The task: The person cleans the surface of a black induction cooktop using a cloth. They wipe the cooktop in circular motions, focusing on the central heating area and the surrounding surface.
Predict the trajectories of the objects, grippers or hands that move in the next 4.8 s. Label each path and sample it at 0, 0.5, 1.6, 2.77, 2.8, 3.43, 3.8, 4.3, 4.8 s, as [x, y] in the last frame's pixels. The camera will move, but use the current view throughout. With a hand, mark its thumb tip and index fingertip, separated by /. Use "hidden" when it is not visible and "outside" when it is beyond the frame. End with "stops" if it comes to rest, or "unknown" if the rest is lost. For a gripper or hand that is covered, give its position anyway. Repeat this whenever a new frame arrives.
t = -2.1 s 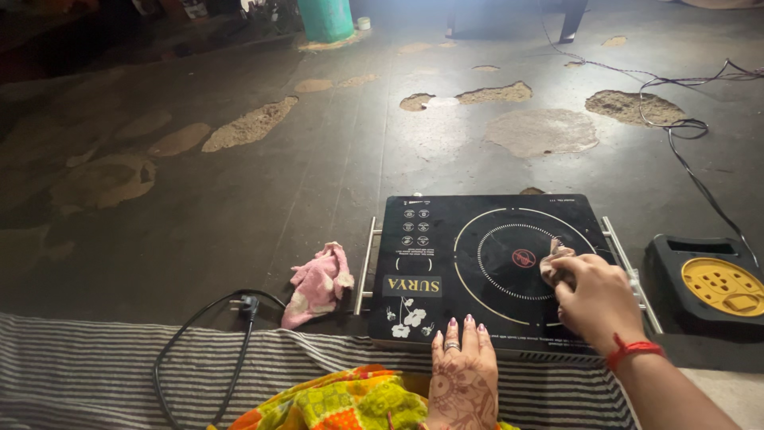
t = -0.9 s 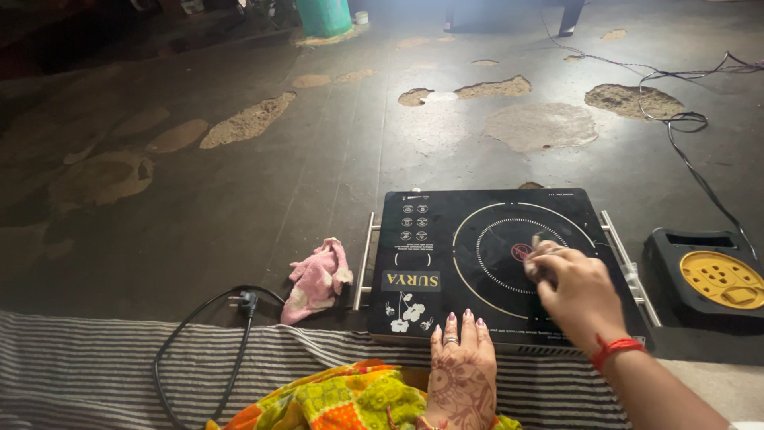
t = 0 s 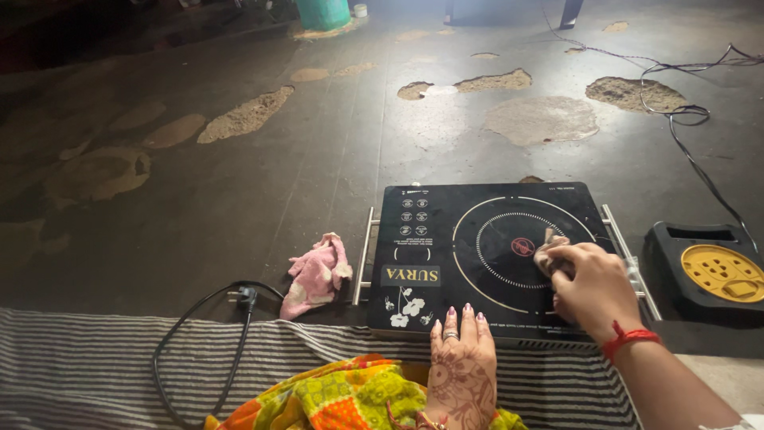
small crumpled beige rag: [550, 253] [493, 269] [495, 268] [509, 261] [502, 263] [553, 250] [523, 256] [511, 260] [549, 251]
right hand: [554, 270]/[552, 251] [502, 296]/[486, 280] [501, 297]/[488, 278] [513, 288]/[503, 270] [508, 291]/[496, 272] [552, 267]/[551, 251] [524, 283]/[520, 268] [514, 284]/[506, 261] [549, 275]/[547, 253]

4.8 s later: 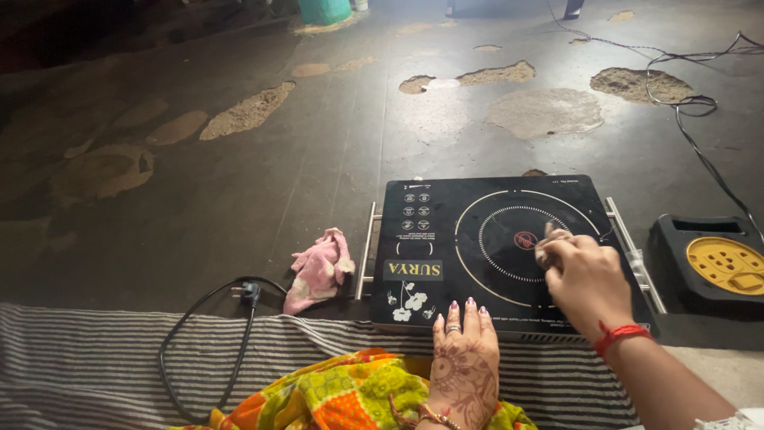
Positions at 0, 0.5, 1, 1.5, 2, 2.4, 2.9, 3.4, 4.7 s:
small crumpled beige rag: [550, 246] [500, 265] [564, 251] [498, 266] [569, 249] [537, 254] [511, 261] [556, 251] [566, 249]
right hand: [550, 271]/[548, 249] [510, 291]/[496, 272] [565, 268]/[561, 250] [507, 291]/[493, 272] [568, 266]/[565, 248] [540, 283]/[535, 262] [523, 285]/[509, 264] [556, 272]/[548, 253] [567, 267]/[564, 248]

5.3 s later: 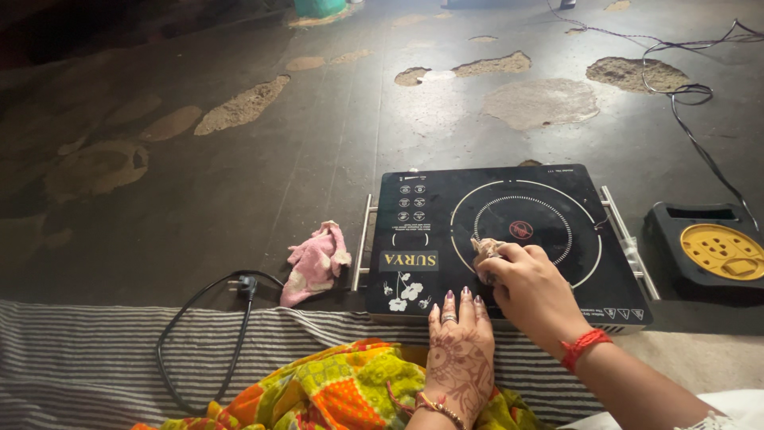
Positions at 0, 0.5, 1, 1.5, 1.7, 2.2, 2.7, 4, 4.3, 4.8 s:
small crumpled beige rag: [486, 257] [541, 240] [525, 245] [490, 258] [507, 254] [551, 247] [571, 263] [570, 251] [568, 260] [564, 240]
left hand: [482, 342]/[475, 297] [483, 349]/[474, 297] [484, 343]/[476, 296] [487, 355]/[474, 299] [483, 346]/[475, 297] [488, 344]/[474, 293] [538, 344]/[531, 299] [531, 350]/[528, 302] stops
right hand: [498, 285]/[483, 270] [543, 258]/[538, 242] [529, 272]/[520, 251] [502, 281]/[486, 265] [516, 275]/[505, 258] [561, 269]/[553, 244] [563, 272]/[568, 259] [575, 265]/[571, 248] [575, 274]/[570, 257] [571, 251]/[564, 239]

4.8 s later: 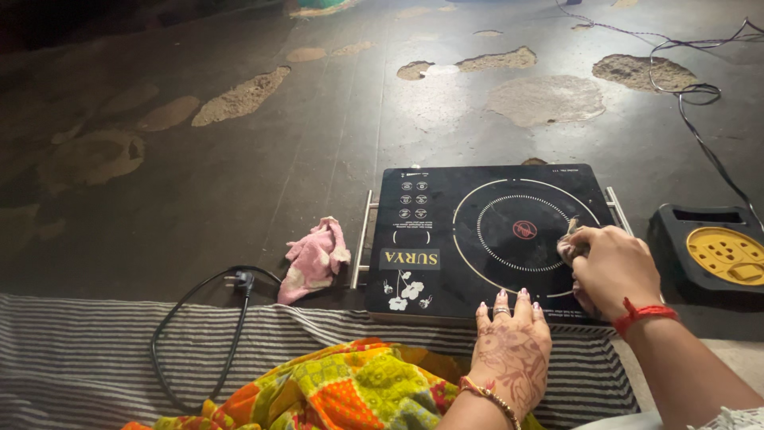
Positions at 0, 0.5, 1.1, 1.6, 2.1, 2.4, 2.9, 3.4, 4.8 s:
small crumpled beige rag: [571, 244] [571, 258] [565, 253] [564, 247] [552, 261] [556, 243] [545, 257] [547, 243] [575, 233]
left hand: [533, 356]/[531, 303] [532, 358]/[533, 305] [533, 360]/[533, 305] [534, 357]/[534, 304] [534, 355]/[533, 302] [537, 336]/[534, 304] [535, 346]/[534, 301] [536, 336]/[534, 302] [537, 335]/[533, 302]
right hand: [577, 256]/[570, 243] [567, 264]/[572, 257] [562, 258]/[566, 252] [570, 262]/[563, 247] [560, 272]/[552, 261] [562, 258]/[555, 243] [547, 271]/[541, 257] [550, 259]/[544, 245] [576, 248]/[573, 234]

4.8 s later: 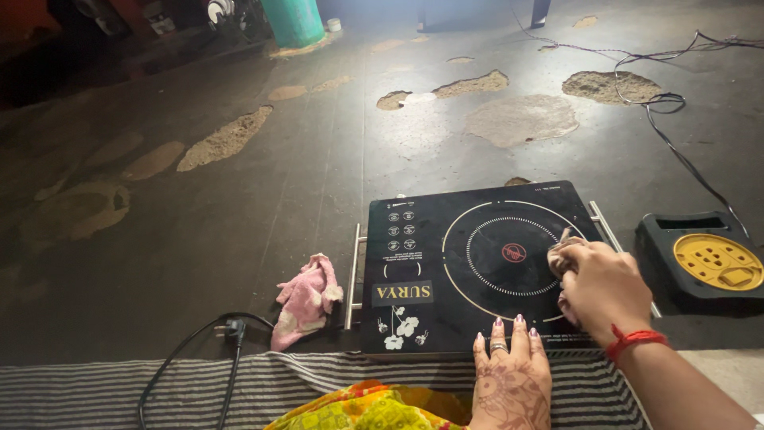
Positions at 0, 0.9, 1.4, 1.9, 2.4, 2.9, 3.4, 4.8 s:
small crumpled beige rag: [562, 256] [530, 277] [554, 261] [517, 293] [541, 259] [549, 276] [522, 277] [529, 274]
right hand: [565, 271]/[560, 256] [529, 289]/[528, 279] [562, 276]/[553, 259] [529, 309]/[514, 300] [551, 277]/[543, 259] [564, 294]/[547, 277] [528, 289]/[517, 285] [536, 286]/[526, 273]

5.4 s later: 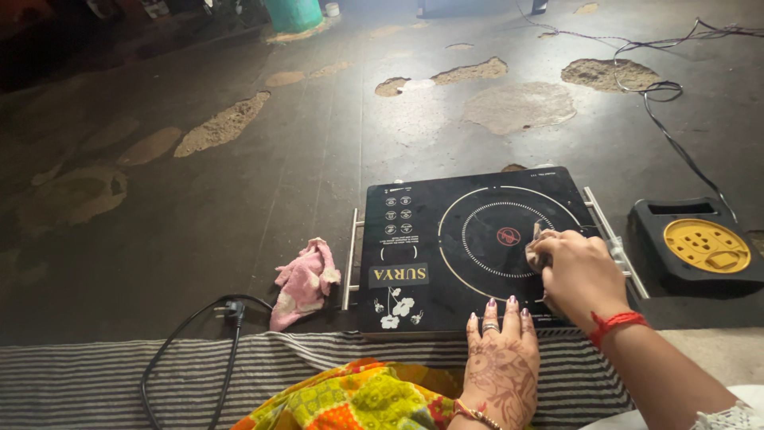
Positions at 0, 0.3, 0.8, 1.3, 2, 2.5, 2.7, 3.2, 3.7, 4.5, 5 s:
small crumpled beige rag: [538, 250] [527, 264] [524, 248] [521, 262] [519, 251] [522, 256] [520, 272] [521, 249] [519, 258] [518, 249] [513, 270]
left hand: [525, 364]/[520, 309] [524, 361]/[520, 313] [526, 354]/[519, 313] [523, 347]/[518, 312] [524, 348]/[519, 311] [522, 349]/[519, 312] [523, 352]/[520, 311] [524, 350]/[520, 312] [522, 359]/[519, 312] [524, 357]/[520, 312] [520, 374]/[517, 314]
right hand: [548, 267]/[536, 250] [537, 281]/[524, 268] [531, 260]/[524, 248] [529, 275]/[517, 264] [525, 264]/[517, 250] [529, 272]/[518, 261] [527, 284]/[517, 276] [525, 261]/[518, 250] [528, 272]/[517, 259] [529, 264]/[514, 251] [522, 282]/[508, 275]

